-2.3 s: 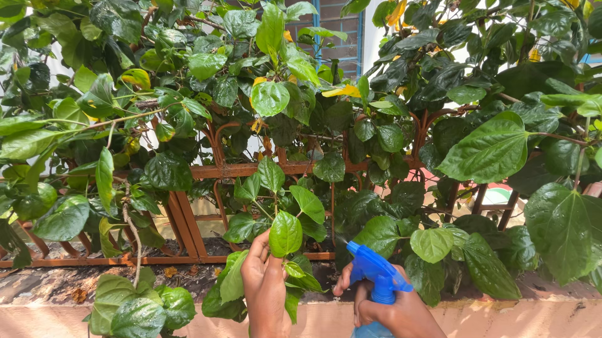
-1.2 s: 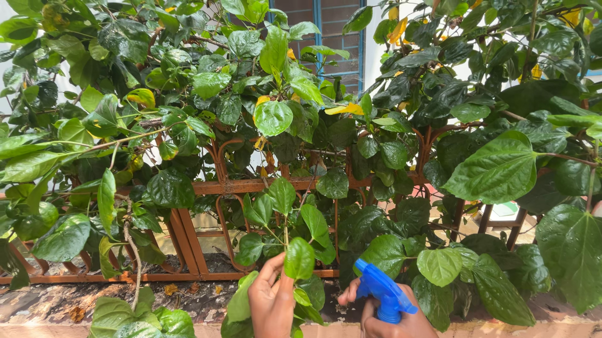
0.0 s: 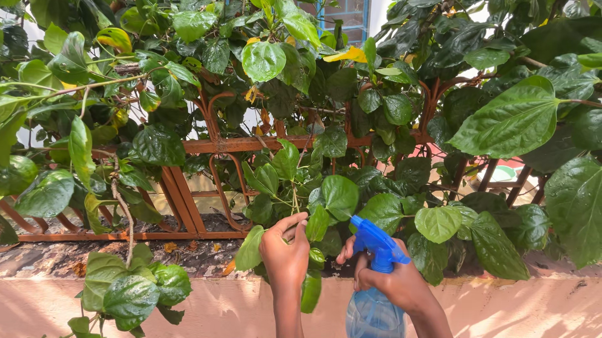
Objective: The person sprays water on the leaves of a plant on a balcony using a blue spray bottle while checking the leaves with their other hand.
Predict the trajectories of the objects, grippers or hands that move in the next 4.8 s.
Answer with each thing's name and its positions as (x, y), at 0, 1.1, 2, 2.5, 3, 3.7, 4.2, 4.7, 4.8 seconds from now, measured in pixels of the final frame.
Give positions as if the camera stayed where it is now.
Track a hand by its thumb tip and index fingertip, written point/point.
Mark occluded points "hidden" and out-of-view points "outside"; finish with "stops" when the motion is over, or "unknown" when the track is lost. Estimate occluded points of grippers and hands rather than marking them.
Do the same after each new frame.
blue spray bottle: (377, 286) (388, 290) (413, 292) (397, 286) (379, 275) (376, 278) (379, 271) (382, 266) (383, 265)
leafy plant branch: (296, 214) (294, 210) (292, 212) (292, 211) (289, 217) (288, 219) (281, 221) stops
left hand: (303, 222)/(303, 215) (298, 218)/(293, 213) (299, 226)/(299, 209) (304, 223)/(303, 214) (296, 229)/(298, 222) (297, 230)/(298, 224) (288, 233)/(290, 226) stops
right hand: (359, 276)/(347, 252) (369, 278)/(358, 250) (393, 273)/(386, 245) (378, 278)/(367, 250) (363, 270)/(355, 242) (358, 270)/(348, 243) (369, 261)/(359, 237) (373, 255)/(368, 233) (373, 254)/(370, 233)

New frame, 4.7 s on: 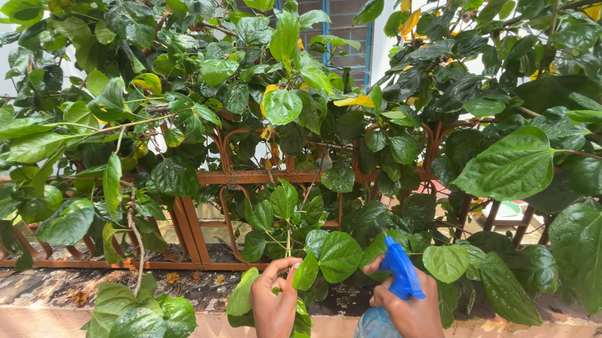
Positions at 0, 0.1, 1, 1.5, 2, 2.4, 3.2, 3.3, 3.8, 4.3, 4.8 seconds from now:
blue spray bottle: (389, 302) (391, 302) (379, 290) (369, 281) (386, 267) (372, 267) (409, 265) (411, 265) (399, 272) (385, 274) (385, 283)
leafy plant branch: (289, 254) (288, 254) (309, 241) (301, 233) (302, 227) (301, 233) (311, 207) (315, 205) (327, 217) (319, 221) (314, 225)
left hand: (298, 268)/(298, 262) (298, 267)/(298, 262) (291, 271)/(319, 246) (287, 268)/(310, 245) (302, 257)/(313, 243) (307, 260)/(309, 246) (328, 217)/(309, 199) (329, 199)/(317, 184) (337, 234)/(329, 212) (319, 262)/(320, 224) (313, 258)/(309, 226)
right hand: (381, 290)/(375, 268) (380, 289)/(377, 268) (377, 260)/(387, 240) (359, 268)/(368, 225) (368, 262)/(369, 227) (356, 264)/(346, 239) (374, 270)/(387, 235) (375, 271)/(386, 237) (388, 262)/(374, 240) (371, 265)/(359, 259) (360, 298)/(354, 260)

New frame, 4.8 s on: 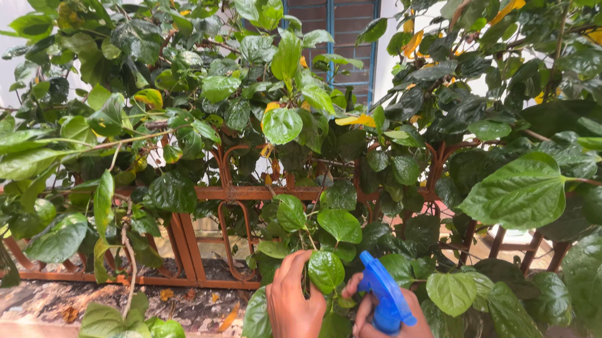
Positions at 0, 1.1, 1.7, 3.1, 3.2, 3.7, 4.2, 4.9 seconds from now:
blue spray bottle: (387, 312) outside outside outside outside outside stops
leafy plant branch: (313, 248) (308, 258) (303, 259) (305, 267) stops
left hand: (312, 283)/(308, 249) (310, 291)/(304, 257) (310, 299)/(301, 259) (326, 302)/(298, 258) stops
right hand: (361, 328)/(354, 286) outside/(359, 309) outside/(355, 333) outside/(342, 333) outside/(341, 332) outside/(336, 329) outside/(332, 327) outside/(327, 318)

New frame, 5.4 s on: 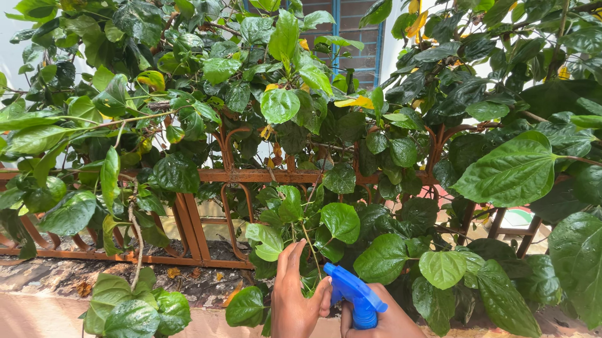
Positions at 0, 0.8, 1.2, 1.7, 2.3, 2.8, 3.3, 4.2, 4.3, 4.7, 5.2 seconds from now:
blue spray bottle: (362, 315) (389, 295) (396, 295) (409, 291) (421, 305) (408, 277) (407, 265) (422, 294) (419, 290) (431, 257) (443, 222)
leafy plant branch: (309, 242) (307, 240) (306, 237) (311, 231) (315, 235) (310, 245) (322, 239) (323, 238) (322, 235) (306, 224) (335, 226)
left hand: (328, 280)/(300, 237) (326, 282)/(299, 235) (322, 271)/(297, 234) (322, 270)/(297, 229) (283, 239)/(280, 224) (355, 224)/(348, 221) (373, 214)/(354, 196) (361, 215)/(357, 204) (367, 211)/(355, 191) (365, 196)/(345, 180) (361, 173)/(349, 166)
right hand: (345, 332)/(333, 311) (374, 292)/(381, 243) (379, 289)/(386, 247) (391, 288)/(401, 250) (411, 287)/(414, 254) (396, 255)/(396, 223) (390, 243)/(389, 227) (404, 274)/(397, 251) (400, 269)/(395, 248) (407, 232)/(397, 210) (416, 196)/(408, 184)

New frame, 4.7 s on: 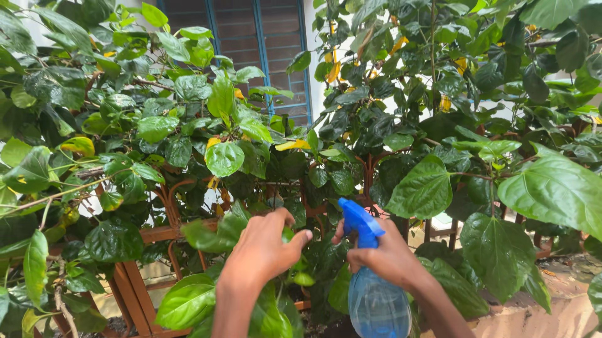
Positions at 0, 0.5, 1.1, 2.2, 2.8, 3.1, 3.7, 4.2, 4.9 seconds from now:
blue spray bottle: (374, 277) (379, 243) (370, 241) (349, 237) (347, 238) (340, 239) (337, 238) (325, 232) (309, 218)
leafy plant branch: (259, 272) (288, 267) (284, 258) (274, 253) (273, 256) (275, 250) (272, 253) (263, 252) (257, 251)
left hand: (310, 234)/(290, 222) (302, 213)/(291, 207) (289, 207)/(280, 207) (277, 203)/(274, 201) (271, 208)/(265, 205) (264, 212)/(258, 210) (254, 209)/(252, 211) (242, 205)/(240, 205) (230, 206)/(228, 206)
right hand: (351, 259)/(340, 240) (353, 225)/(345, 214) (345, 227)/(337, 216) (330, 226)/(323, 211) (326, 230)/(317, 216) (318, 233)/(309, 220) (316, 232)/(302, 218) (303, 230)/(290, 215) (287, 205)/(273, 192)

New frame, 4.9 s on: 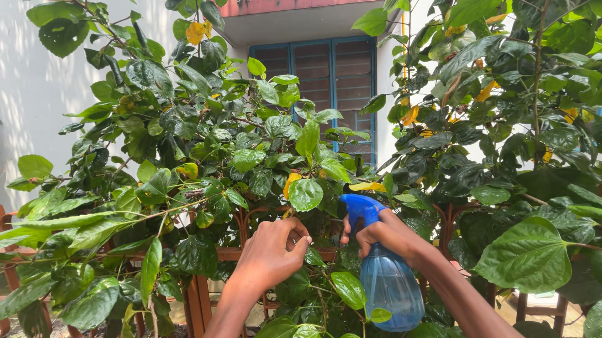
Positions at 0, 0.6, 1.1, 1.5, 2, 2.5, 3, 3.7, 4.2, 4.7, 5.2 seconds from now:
blue spray bottle: (385, 266) (383, 265) (384, 266) (381, 264) (382, 263) (387, 265) (410, 267) (420, 257) (435, 261) (432, 260) (442, 254)
left hand: (306, 241)/(303, 239) (303, 245)/(301, 242) (301, 248)/(298, 246) (302, 251)/(299, 251) (299, 250)/(294, 250) (303, 253)/(297, 254) (294, 226)/(290, 226) (322, 166)/(303, 170) (323, 178)/(303, 175) (317, 183)/(302, 177) (326, 164)/(318, 160)
right hand: (362, 247)/(348, 232) (364, 247)/(346, 233) (362, 247)/(346, 232) (360, 245)/(345, 233) (362, 244)/(346, 231) (367, 247)/(348, 233) (390, 250)/(368, 228) (398, 238)/(377, 214) (409, 238)/(395, 222) (406, 238)/(393, 221) (418, 228)/(408, 217)

